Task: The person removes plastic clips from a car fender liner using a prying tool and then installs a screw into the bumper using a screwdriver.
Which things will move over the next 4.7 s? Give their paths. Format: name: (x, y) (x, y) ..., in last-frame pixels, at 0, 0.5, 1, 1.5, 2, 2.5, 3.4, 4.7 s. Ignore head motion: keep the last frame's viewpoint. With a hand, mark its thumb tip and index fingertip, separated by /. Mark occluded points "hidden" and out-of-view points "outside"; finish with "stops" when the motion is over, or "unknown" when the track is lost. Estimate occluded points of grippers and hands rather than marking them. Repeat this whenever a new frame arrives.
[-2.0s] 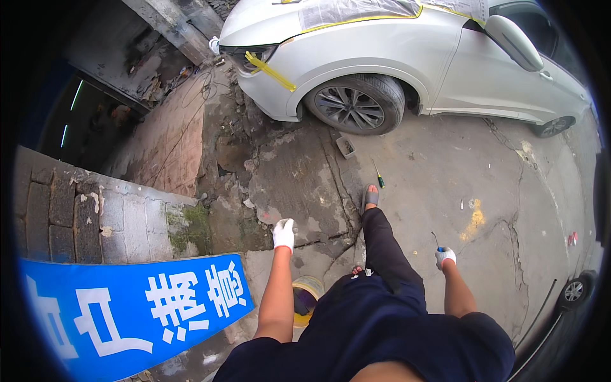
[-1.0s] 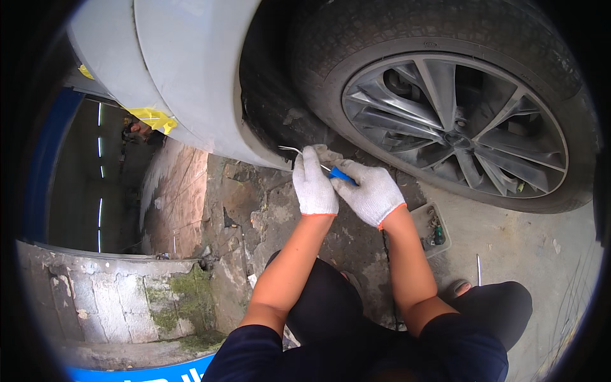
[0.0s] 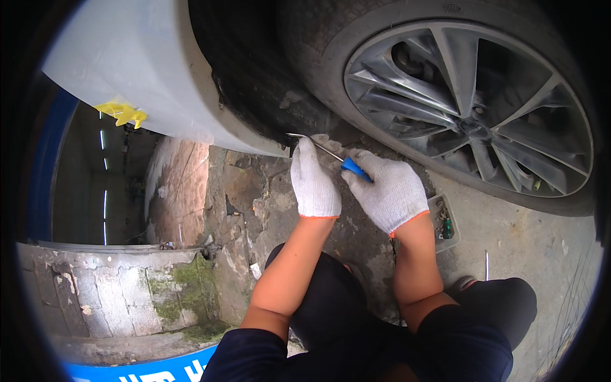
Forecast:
blue-handled clip prying tool: (343, 160) (317, 163) (315, 159) (323, 156) (323, 158) (319, 159) (327, 144) (316, 150)
left hand: (298, 141)/(318, 138) (286, 142)/(304, 140) (283, 138)/(300, 138) (297, 140)/(309, 139) (296, 143)/(311, 145) (295, 142)/(306, 143) (299, 133)/(315, 132) (283, 131)/(298, 133)
right hand: (348, 170)/(354, 160) (322, 176)/(326, 160) (321, 172)/(324, 156) (328, 166)/(332, 155) (329, 171)/(332, 156) (325, 169)/(333, 164) (337, 155)/(342, 147) (321, 162)/(328, 149)

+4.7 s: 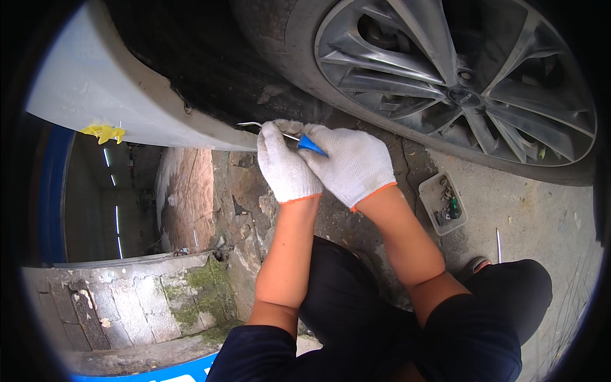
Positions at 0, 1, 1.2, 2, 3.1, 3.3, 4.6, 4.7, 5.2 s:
blue-handled clip prying tool: (300, 140) (291, 139) (288, 138) (291, 132) (272, 125) (283, 126) (274, 99) (275, 98) (274, 112)
left hand: (264, 126)/(281, 126) (254, 118)/(272, 120) (250, 120)/(272, 119) (247, 112)/(272, 109) (210, 128)/(145, 157) (216, 125)/(149, 146) (202, 121)/(136, 144) (201, 120)/(135, 143) (233, 125)/(174, 138)
right hand: (305, 152)/(313, 138) (295, 150)/(303, 137) (293, 148)/(303, 139) (294, 143)/(305, 130) (282, 144)/(290, 116) (291, 146)/(298, 115) (279, 120)/(295, 100) (278, 114)/(293, 101) (279, 122)/(290, 111)

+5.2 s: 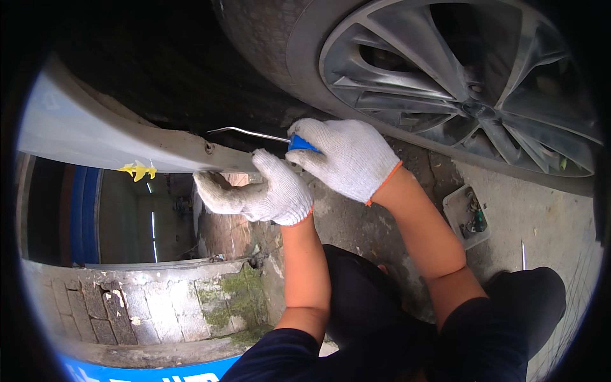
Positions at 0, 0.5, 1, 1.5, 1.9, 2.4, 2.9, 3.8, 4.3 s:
blue-handled clip prying tool: (289, 141) (295, 156) (293, 160) (279, 153) (285, 154) (290, 157) (283, 172) (280, 155) (293, 161)
left hand: (254, 154)/(200, 171) (275, 148)/(287, 140) (275, 148)/(285, 145) (259, 143)/(271, 139) (266, 144)/(278, 143) (261, 147)/(275, 141) (250, 161)/(269, 155) (236, 142)/(176, 175) (234, 138)/(175, 178)
right hand: (294, 152)/(306, 139) (304, 167)/(314, 155) (301, 173)/(314, 161) (288, 166)/(299, 152) (295, 167)/(305, 153) (304, 169)/(316, 157) (294, 195)/(300, 170) (286, 172)/(299, 155) (306, 174)/(314, 157)

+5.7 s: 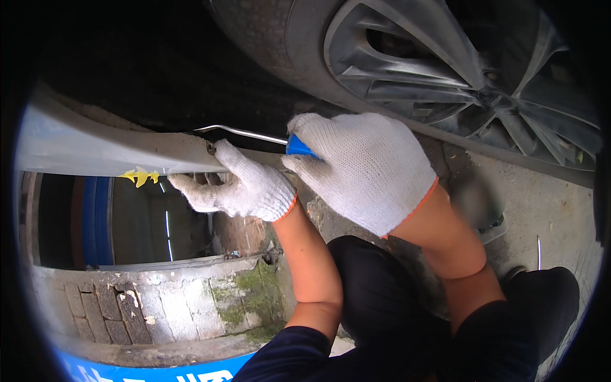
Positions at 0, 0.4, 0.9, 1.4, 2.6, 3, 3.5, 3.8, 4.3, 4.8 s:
blue-handled clip prying tool: (286, 143) (293, 126) (255, 128) (269, 121) (271, 129) (280, 118) (266, 125) (264, 124) (266, 126) (281, 122)
left hand: (219, 144)/(171, 175) (220, 143)/(173, 173) (228, 147)/(176, 173) (230, 154)/(181, 173) (230, 161)/(184, 174) (228, 161)/(185, 173) (233, 159)/(184, 172) (233, 157)/(184, 173) (238, 139)/(185, 168) (248, 153)/(202, 174)
right hand: (299, 159)/(310, 140) (304, 147)/(315, 120) (232, 135)/(257, 128) (253, 123)/(289, 130) (254, 133)/(290, 140) (260, 124)/(296, 130) (244, 132)/(286, 135) (245, 133)/(282, 133) (250, 131)/(275, 133) (261, 127)/(292, 133)

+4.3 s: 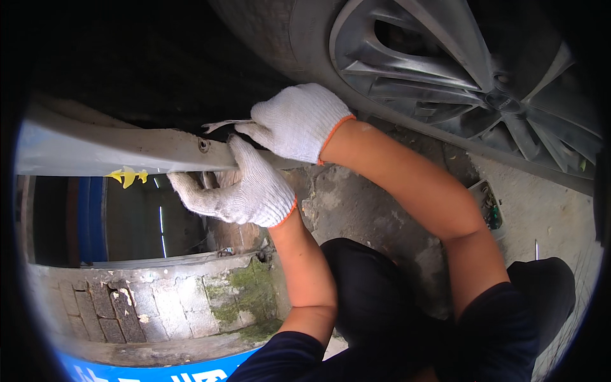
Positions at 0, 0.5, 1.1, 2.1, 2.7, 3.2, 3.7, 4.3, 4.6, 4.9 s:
blue-handled clip prying tool: (261, 122) (277, 118) (279, 117) (285, 127) (277, 128) (273, 120) (266, 125) stops
left hand: (231, 135)/(174, 167) (242, 151)/(193, 173) (241, 166)/(200, 172) (251, 161)/(201, 172) (257, 164)/(199, 172) (246, 165)/(199, 172) (255, 155)/(201, 170) (252, 142)/(199, 170) (261, 143)/(199, 170) (261, 147)/(197, 171)
right hand: (243, 127)/(270, 130) (255, 123)/(288, 130) (259, 120)/(301, 131) (265, 133)/(306, 141) (254, 137)/(293, 135) (249, 127)/(290, 135) (244, 140)/(284, 135) (248, 133)/(276, 131) (247, 144)/(243, 134) (239, 136)/(244, 130)

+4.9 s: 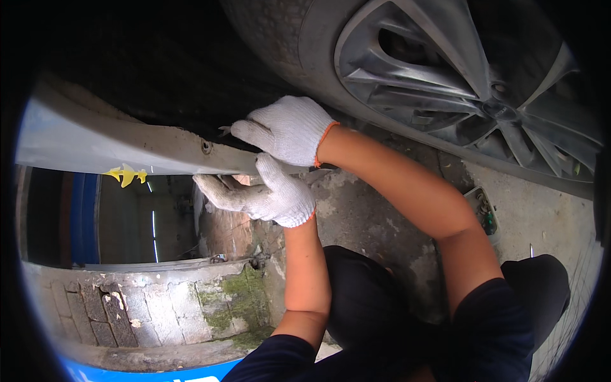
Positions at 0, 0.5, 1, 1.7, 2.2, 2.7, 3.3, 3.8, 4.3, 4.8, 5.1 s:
blue-handled clip prying tool: (263, 128) (263, 120) (263, 116) (268, 115) (285, 117) (282, 117) (284, 113) (285, 112) (286, 123) (287, 121) (284, 117)
left hand: (262, 151)/(196, 174) (268, 147)/(201, 171) (280, 155)/(197, 174) (281, 157)/(246, 141) (237, 121)/(258, 105) (233, 113)/(249, 119) (228, 112)/(244, 117) (228, 112)/(248, 116) (230, 123)/(247, 126) (245, 114)/(254, 104) (234, 115)/(247, 111)
right hand: (239, 139)/(244, 135) (233, 135)/(262, 127) (243, 125)/(263, 122) (255, 128)/(263, 119) (282, 117)/(292, 103) (283, 114)/(294, 108) (277, 111)/(286, 103) (288, 105)/(297, 101) (294, 127)/(302, 122) (289, 124)/(297, 119) (281, 116)/(291, 109)

